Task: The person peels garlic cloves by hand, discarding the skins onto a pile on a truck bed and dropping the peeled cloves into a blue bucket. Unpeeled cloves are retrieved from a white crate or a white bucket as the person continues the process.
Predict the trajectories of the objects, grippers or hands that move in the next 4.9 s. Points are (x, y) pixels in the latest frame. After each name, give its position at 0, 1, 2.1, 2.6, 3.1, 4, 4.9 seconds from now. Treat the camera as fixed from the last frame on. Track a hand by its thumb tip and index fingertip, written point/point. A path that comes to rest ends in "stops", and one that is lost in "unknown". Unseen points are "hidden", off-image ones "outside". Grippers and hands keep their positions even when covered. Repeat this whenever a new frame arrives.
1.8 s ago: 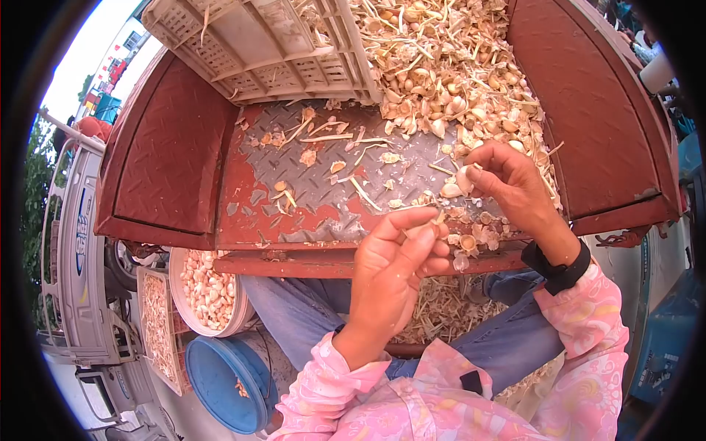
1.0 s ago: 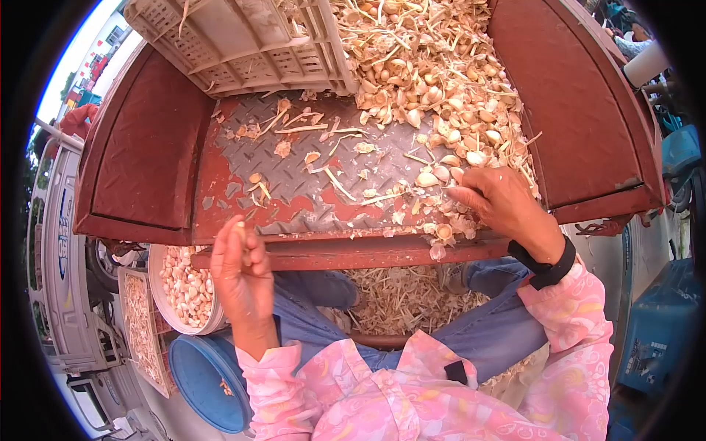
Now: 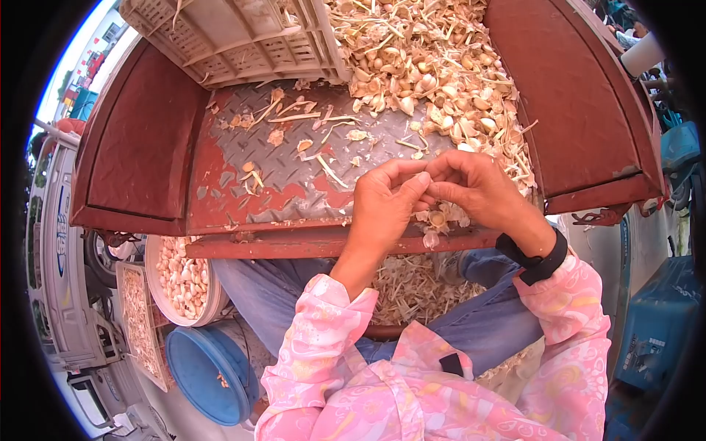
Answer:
white garlic clove: hidden (460, 164) hidden (528, 152) (484, 146) hidden hidden
left hand: (427, 174)/(428, 163) outside (455, 184)/(472, 163) (431, 180)/(432, 166) (409, 166)/(419, 157) (189, 243)/(188, 228) outside
right hand: (430, 184)/(430, 182) (456, 166)/(454, 159) (620, 386)/(622, 390) (541, 154)/(527, 141) (488, 149)/(483, 138) (409, 194)/(409, 184) (419, 167)/(413, 154)

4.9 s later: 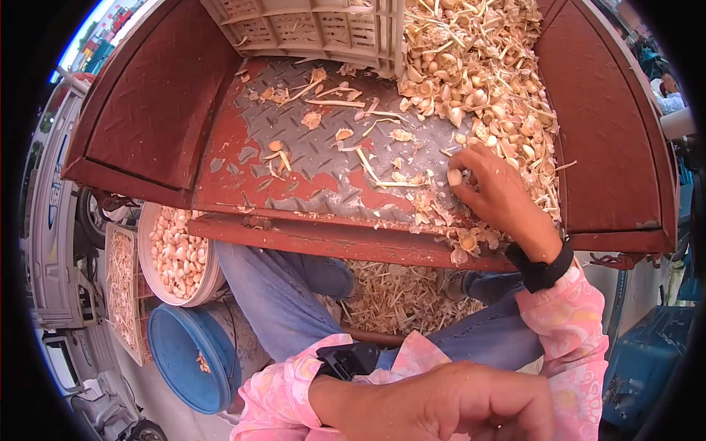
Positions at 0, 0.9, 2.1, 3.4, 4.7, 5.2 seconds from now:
small garlic clove: (455, 176) (483, 156) (548, 191) hidden hidden hidden
pale garlic clove: hidden (428, 155) (441, 156) hidden hidden (170, 219)
left hand: outside outside (443, 183)/(438, 165) (431, 150)/(426, 138) outside (165, 222)/(163, 211)
right hand: (464, 183)/(461, 168) (484, 166)/(481, 148) (561, 179)/(551, 174) unknown

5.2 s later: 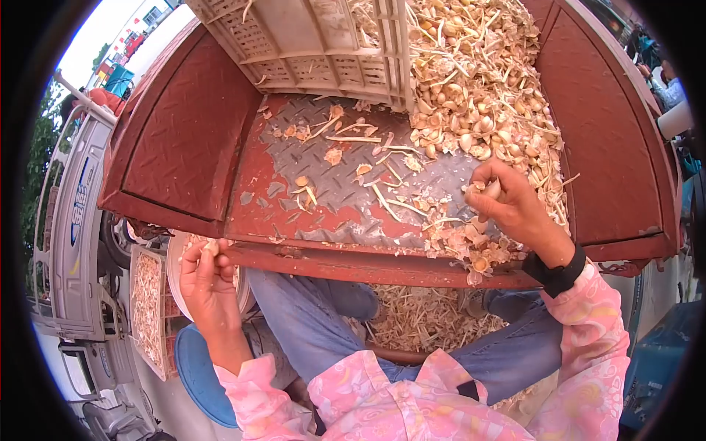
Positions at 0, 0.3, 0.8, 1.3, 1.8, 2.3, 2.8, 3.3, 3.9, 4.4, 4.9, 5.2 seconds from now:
large garlic clove: (492, 190) (513, 223) (518, 255) (536, 218) (517, 225) hidden hidden hidden hidden hidden hidden hidden
garlic clove with loose skin: (473, 190) (493, 222) (495, 259) hidden hidden hidden hidden hidden hidden hidden hidden hidden
left hand: (204, 252)/(202, 242) (212, 248)/(209, 238) (482, 245)/(481, 243) (477, 243)/(487, 227) (479, 233)/(483, 220) (481, 259)/(485, 250) (457, 243)/(470, 236) (422, 220)/(456, 217) (179, 271)/(186, 266) (183, 271)/(181, 261) (444, 213)/(460, 217) (468, 198)/(479, 198)
right hand: (469, 198)/(479, 190) (488, 232)/(497, 225) (499, 265)/(502, 254) (519, 213)/(517, 211) (495, 233)/(498, 217) (524, 201)/(528, 196) (489, 207)/(495, 200) (451, 269)/(451, 248) (488, 156)/(488, 130) (515, 183)/(515, 175) (512, 165)/(513, 158) (504, 183)/(508, 177)

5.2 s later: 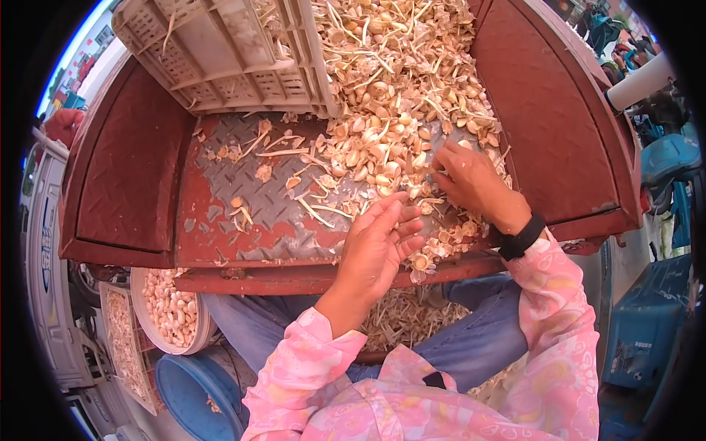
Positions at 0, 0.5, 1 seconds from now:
left hand: (393, 201)/(407, 198) (379, 203)/(397, 201) (371, 201)/(386, 209)
right hand: (437, 177)/(441, 170) (436, 144)/(433, 137) (419, 143)/(418, 129)

